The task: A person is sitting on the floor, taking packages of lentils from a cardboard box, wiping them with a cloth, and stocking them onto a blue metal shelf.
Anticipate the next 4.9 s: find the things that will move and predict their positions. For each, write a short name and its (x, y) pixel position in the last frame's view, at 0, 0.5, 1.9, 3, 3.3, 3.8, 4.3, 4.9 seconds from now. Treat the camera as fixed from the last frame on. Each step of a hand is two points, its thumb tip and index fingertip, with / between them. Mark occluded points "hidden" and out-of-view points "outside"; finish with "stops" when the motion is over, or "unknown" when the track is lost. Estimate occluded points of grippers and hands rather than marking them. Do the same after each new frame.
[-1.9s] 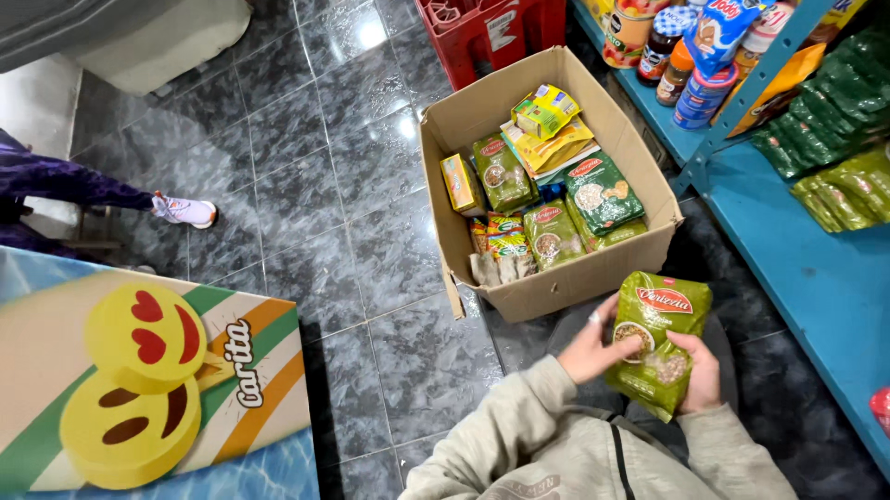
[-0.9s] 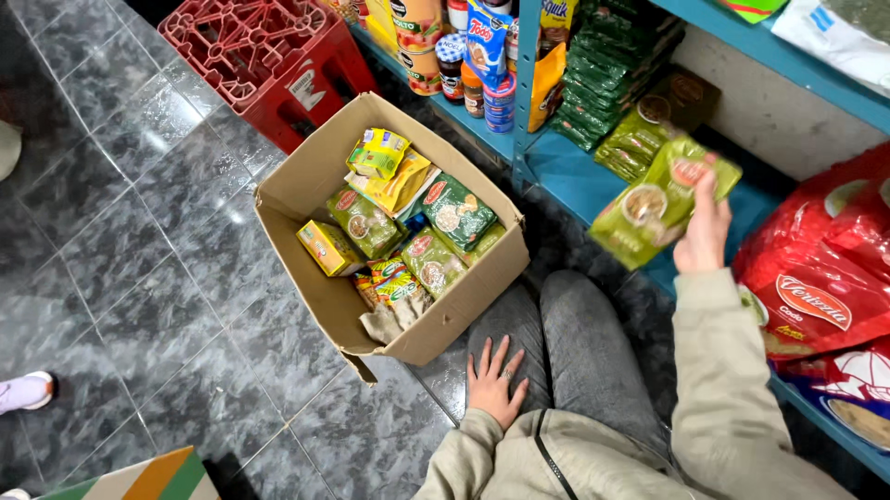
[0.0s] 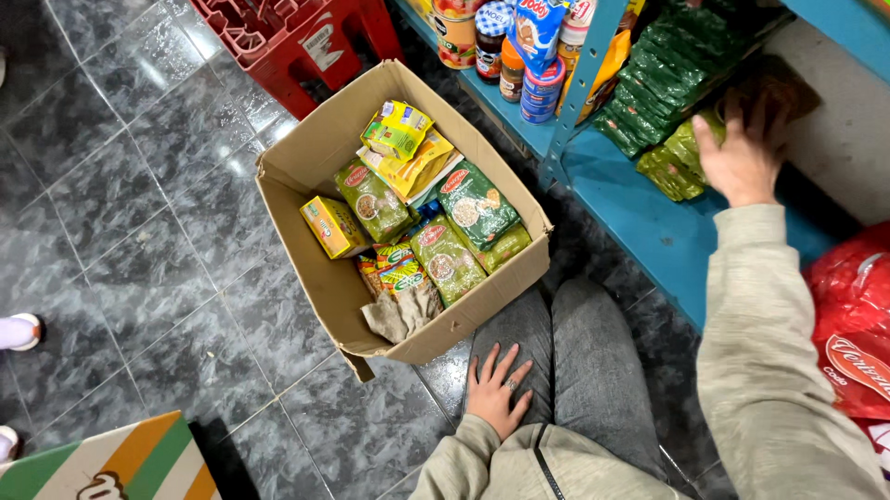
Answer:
green lentil package: (734, 125) (691, 163) stops
left hand: (531, 393)/(531, 363) (525, 398)/(525, 366) (511, 405)/(527, 399) stops

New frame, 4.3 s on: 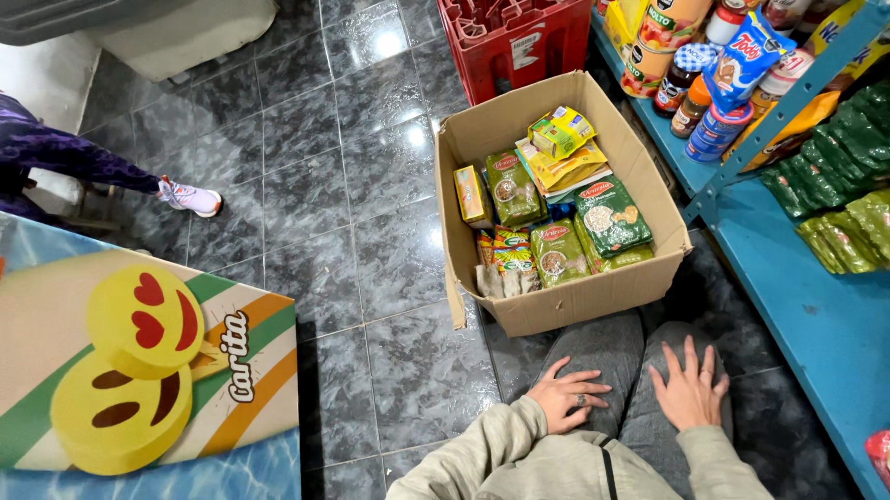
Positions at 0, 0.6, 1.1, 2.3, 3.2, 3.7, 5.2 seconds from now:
left hand: (588, 410)/(607, 411) (590, 411)/(608, 411) (590, 410)/(608, 411) (562, 349)/(572, 332) unknown
right hand: (650, 372)/(666, 347) (649, 373)/(663, 346) (658, 390)/(668, 362) (704, 373)/(671, 349) (689, 399)/(662, 387) (687, 399)/(661, 386) (699, 418)/(676, 398)

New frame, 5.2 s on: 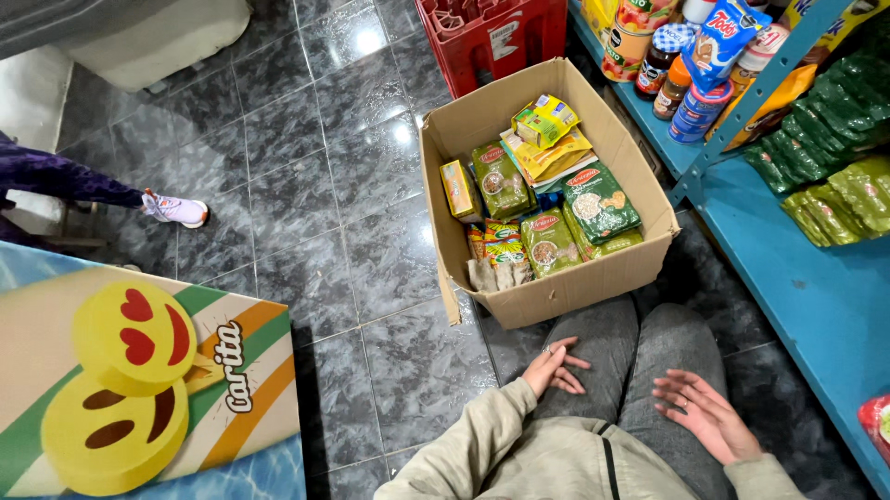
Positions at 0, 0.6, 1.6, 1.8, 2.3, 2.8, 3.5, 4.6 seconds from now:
left hand: (565, 345)/(577, 339) (526, 320)/(581, 333) (505, 262)/(504, 273) (506, 262)/(504, 275) (504, 259)/(502, 271) stops
right hand: (691, 390)/(667, 372) (702, 385)/(676, 367) (648, 367)/(661, 334) stops

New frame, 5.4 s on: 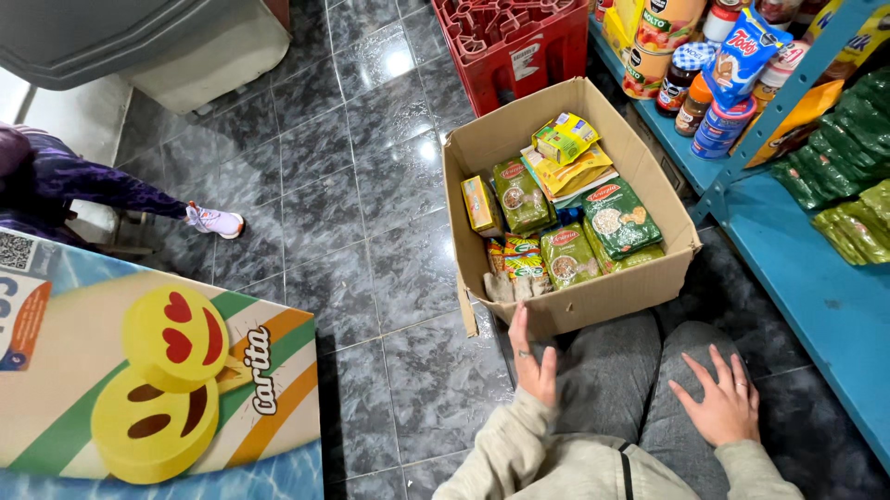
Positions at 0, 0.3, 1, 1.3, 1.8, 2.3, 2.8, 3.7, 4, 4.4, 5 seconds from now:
left hand: (547, 351)/(523, 310) (488, 274)/(468, 243) (520, 250)/(462, 224) (515, 243)/(447, 216) (486, 250)/(424, 239) (494, 262)/(449, 251) (495, 265)/(451, 251) (493, 261)/(488, 257) (473, 254)/(472, 254) (472, 255)/(470, 256) (466, 257)/(454, 243)

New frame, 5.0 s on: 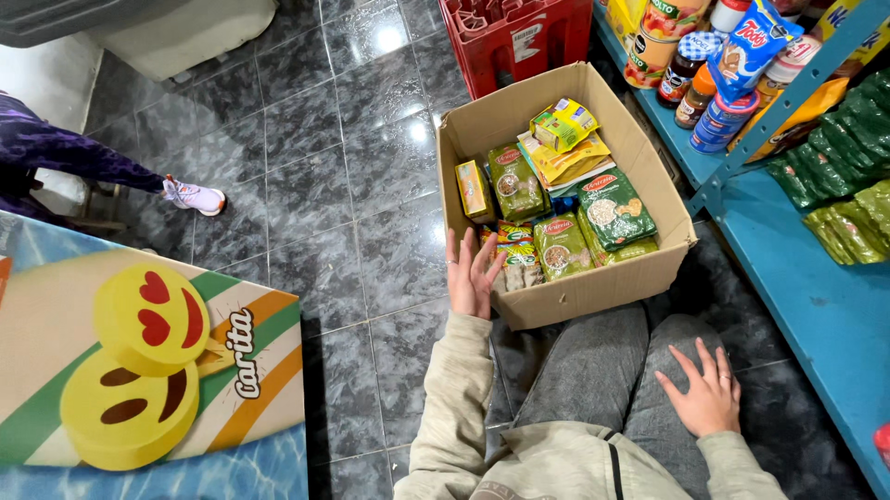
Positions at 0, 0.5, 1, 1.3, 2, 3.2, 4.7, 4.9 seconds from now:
left hand: (462, 245)/(449, 231) (487, 240)/(479, 227) (430, 266)/(442, 245) (416, 280)/(421, 258) (436, 273)/(428, 261) (514, 280)/(534, 264) (521, 225)/(513, 221) (506, 291)/(497, 279)

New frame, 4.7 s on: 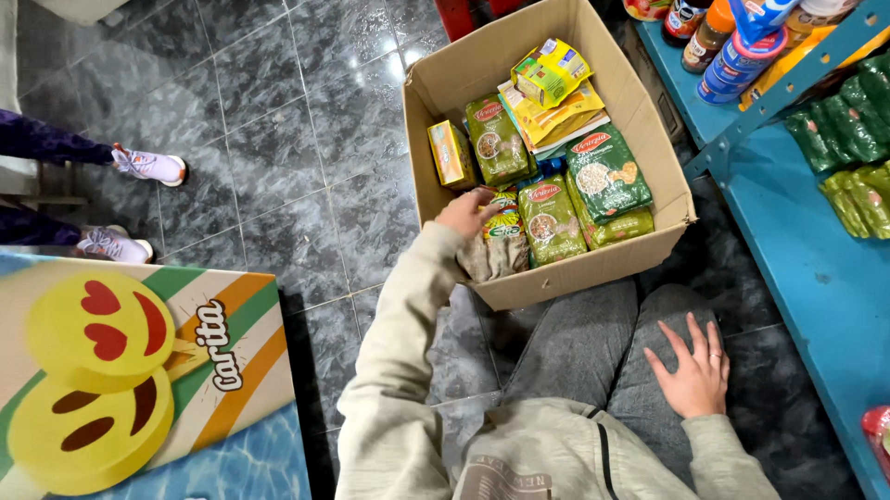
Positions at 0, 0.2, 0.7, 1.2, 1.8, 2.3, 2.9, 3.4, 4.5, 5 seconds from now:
off-white cloth: (494, 256) (504, 256) (592, 219) (668, 362) (634, 377) (659, 309) (593, 308) (580, 331) (596, 317) (522, 253)
green lentil package: (551, 221) (551, 221) (551, 221) (551, 221) (559, 222) (536, 213) (545, 278) (549, 294) (474, 313) (464, 346)
left hand: (502, 205)/(494, 197) (488, 277)/(479, 260) (570, 266)/(560, 239) (530, 214)/(518, 215) (552, 192)/(532, 196) (509, 197)/(510, 181) (503, 266)/(549, 240) (509, 280)/(557, 261) (431, 291)/(447, 269) (459, 318)/(445, 303)
right hand: (650, 356)/(662, 327) (649, 357)/(663, 327) (643, 340)/(659, 297) (695, 358)/(691, 331) (666, 362)/(663, 339) (676, 325)/(714, 271) (572, 345)/(567, 325) (554, 357)/(551, 346) (598, 336)/(603, 308) (507, 231)/(511, 201)

